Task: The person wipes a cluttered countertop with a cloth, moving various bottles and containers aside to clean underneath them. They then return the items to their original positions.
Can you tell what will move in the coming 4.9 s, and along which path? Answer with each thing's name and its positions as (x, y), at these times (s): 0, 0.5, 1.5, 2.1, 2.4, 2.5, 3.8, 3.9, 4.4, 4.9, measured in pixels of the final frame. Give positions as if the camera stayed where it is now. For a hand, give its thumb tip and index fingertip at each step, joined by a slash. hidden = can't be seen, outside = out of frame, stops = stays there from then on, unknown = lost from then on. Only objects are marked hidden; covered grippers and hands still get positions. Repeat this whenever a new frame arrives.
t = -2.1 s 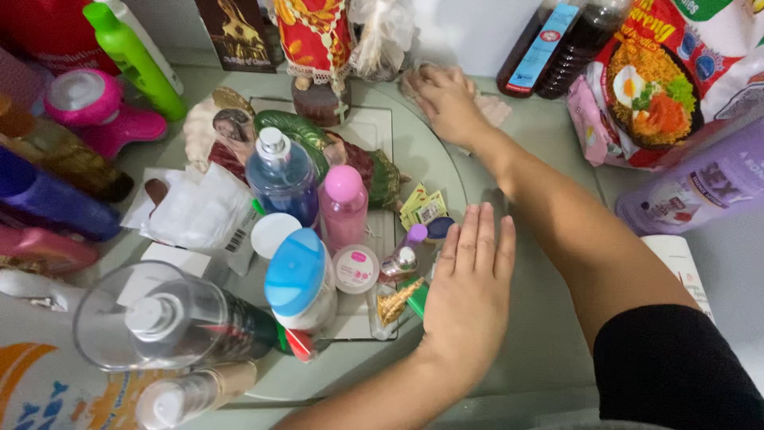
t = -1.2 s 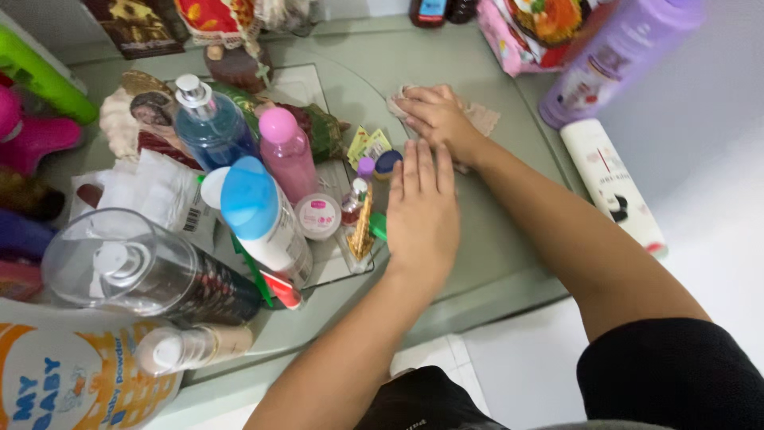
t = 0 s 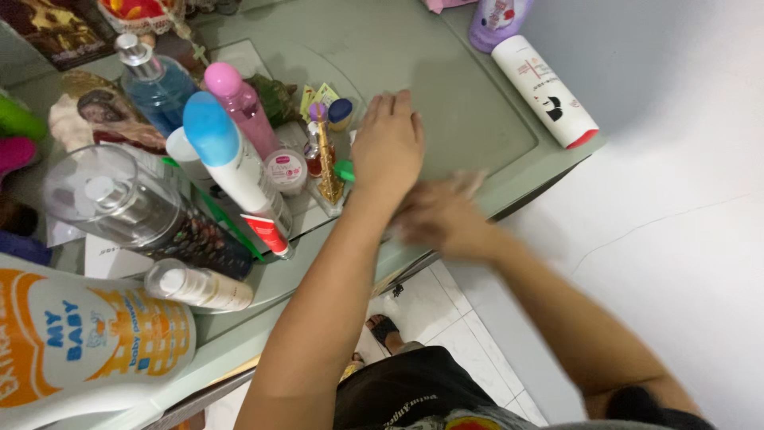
beige cleaning cloth: (448, 197) (518, 165) (511, 165) (317, 414) outside outside (313, 329) (306, 360) (362, 292) (309, 332)
left hand: (417, 115)/(403, 89) (415, 117)/(400, 95) (392, 253)/(388, 222) (263, 371)/(255, 347) outside outside outside/(232, 410) outside/(224, 422) outside outside
right hand: (406, 237)/(397, 229) (481, 182)/(473, 174) (490, 167)/(496, 152) (332, 397)/(314, 389) outside/(300, 427) outside/(305, 428) (291, 349)/(272, 349) (300, 391)/(271, 398) (342, 312)/(328, 304) (292, 351)/(276, 352)

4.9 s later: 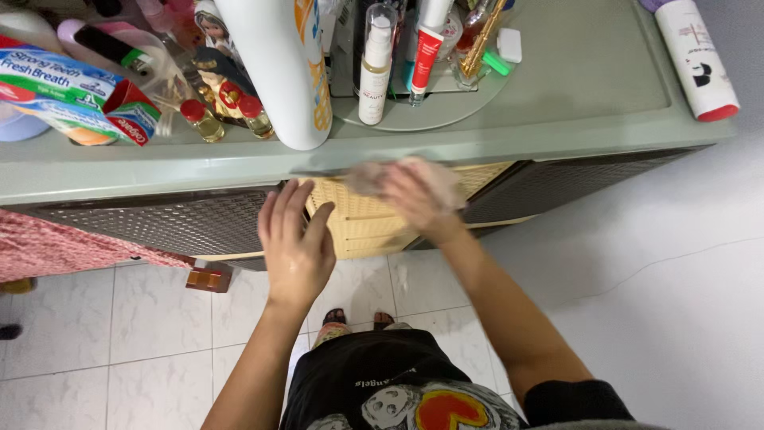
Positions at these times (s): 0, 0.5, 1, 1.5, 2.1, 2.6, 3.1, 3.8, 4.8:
beige cleaning cloth: (412, 182) (503, 238) (556, 147) (364, 205) (516, 196) (398, 249) (391, 269) (365, 190) (323, 172)
left hand: (319, 225)/(327, 204) (375, 233)/(385, 215) (373, 231)/(383, 214) (325, 232)/(331, 215) (329, 232)/(336, 219) (384, 252)/(377, 243) (348, 239)/(343, 208) (293, 242)/(290, 214) (266, 246)/(268, 232)
right hand: (392, 192)/(380, 186) (521, 227)/(520, 210) (537, 157)/(543, 134) (366, 228)/(354, 209) (523, 193)/(531, 173) (407, 250)/(408, 211) (423, 244)/(421, 237) (366, 197)/(352, 183) (300, 194)/(302, 189)

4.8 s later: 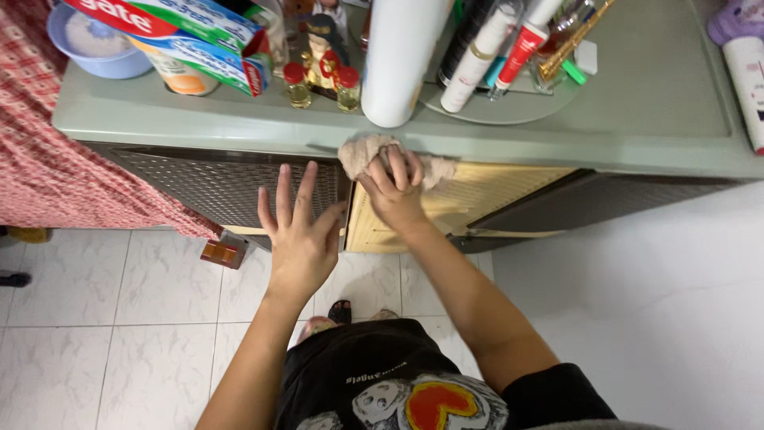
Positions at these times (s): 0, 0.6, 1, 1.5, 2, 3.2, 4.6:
beige cleaning cloth: (388, 160) (589, 191) (521, 148) (565, 159) (705, 176) (689, 186) (688, 190)
left hand: (338, 221)/(343, 208) (390, 216)/(397, 207) (380, 218)/(388, 206) (450, 215)/(460, 205) (505, 221)/(522, 208) (522, 221)/(538, 214) (500, 230)/(523, 207)
right hand: (362, 179)/(365, 174) (571, 204)/(588, 185) (499, 154)/(507, 131) (551, 169)/(556, 156) (694, 189)/(716, 163) (674, 197)/(687, 179) (703, 192)/(708, 181)

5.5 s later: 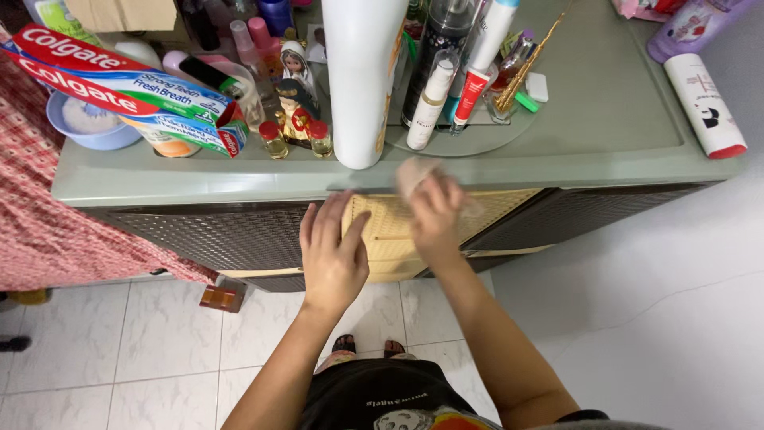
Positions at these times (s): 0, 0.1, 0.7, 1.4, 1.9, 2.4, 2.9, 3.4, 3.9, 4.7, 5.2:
beige cleaning cloth: (427, 185) (382, 238) (569, 164) (581, 179) stops
white and orange baby powder bottle: (362, 66) (362, 66) (362, 66) (364, 57) (527, 145) (604, 139) outside outside outside outside outside
left hand: (354, 238)/(364, 211) (347, 231)/(352, 199) (401, 132)/(322, 69) (387, 138)/(321, 81) (484, 223)/(465, 137) (562, 196)/(548, 125) (693, 131)/(679, 56) (627, 99)/(659, 53) (613, 101)/(641, 56) (604, 92)/(625, 55) (588, 93)/(605, 61)
right hand: (422, 211)/(406, 194) (380, 247)/(389, 234) (564, 161)/(582, 146) (487, 169)/(498, 139) (484, 251)/(542, 153) (553, 236)/(644, 153) (635, 143)/outside (666, 4)/outside (611, 3)/outside outside (619, 27)/(616, 25)

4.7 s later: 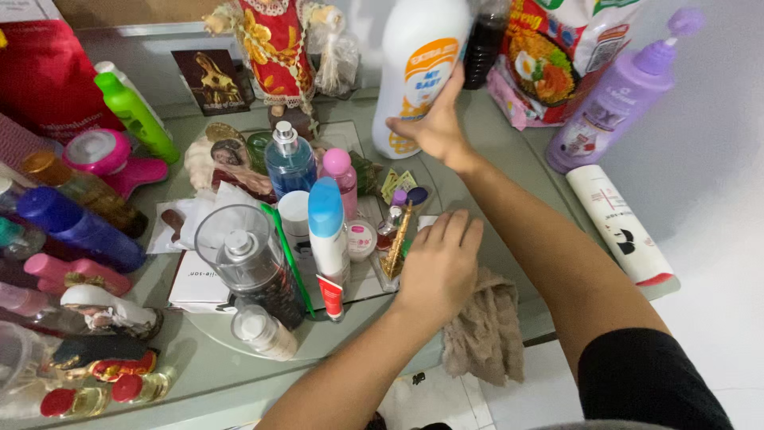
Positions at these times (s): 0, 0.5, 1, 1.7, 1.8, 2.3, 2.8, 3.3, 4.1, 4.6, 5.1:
beige cleaning cloth: (483, 327) (483, 327) (518, 273) (466, 111) (466, 114) (471, 182) (466, 127) (464, 121) (532, 273) (432, 331) (539, 300)
white and orange baby powder bottle: (420, 66) (405, 87) stops
left hand: (466, 257)/(475, 219) (453, 253)/(461, 220) (455, 251)/(466, 219) (463, 260)/(468, 227) (462, 259)/(468, 229) (460, 264)/(469, 238) (462, 276)/(474, 237) (466, 264)/(471, 228) (481, 263)/(488, 238) (415, 356)/(414, 340) outside/(286, 411)
right hand: (390, 119)/(452, 55) (479, 161)/(479, 155) (520, 263)/(507, 241) (462, 111)/(469, 93) (462, 113)/(468, 102) (471, 175)/(475, 161) (468, 117)/(466, 105) (464, 120)/(465, 103) (545, 274)/(540, 263) (417, 373)/(408, 356) (533, 325)/(528, 308)

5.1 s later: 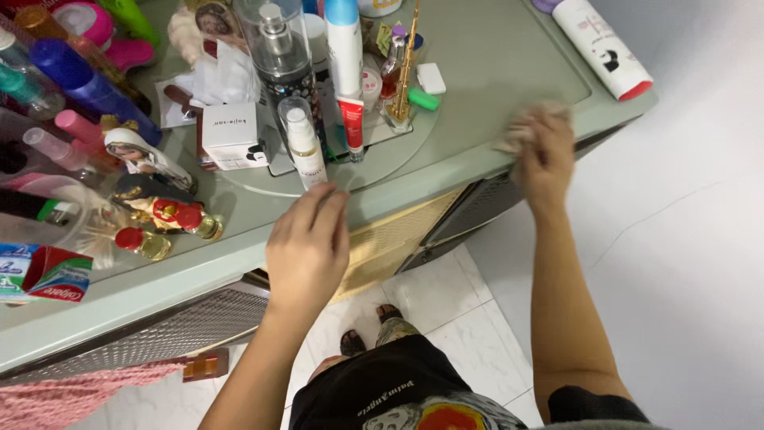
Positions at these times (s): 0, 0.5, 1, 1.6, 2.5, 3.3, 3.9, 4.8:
beige cleaning cloth: (531, 131) (388, 199) (312, 312) (291, 353) (274, 398) (303, 341) (331, 326) (499, 178)
left hand: (339, 218)/(340, 196) (286, 241)/(284, 226) (311, 343)/(292, 310) (232, 380)/(224, 381) (250, 368)/(247, 361) (301, 384)/(303, 366) (311, 347)/(308, 326) (320, 298)/(315, 282)
right hand: (529, 142)/(524, 125) (383, 218)/(364, 208) (314, 332)/(306, 273) (356, 342)/(345, 329) (303, 355)/(292, 340) (312, 349)/(300, 333) (347, 308)/(338, 304) (474, 191)/(503, 159)

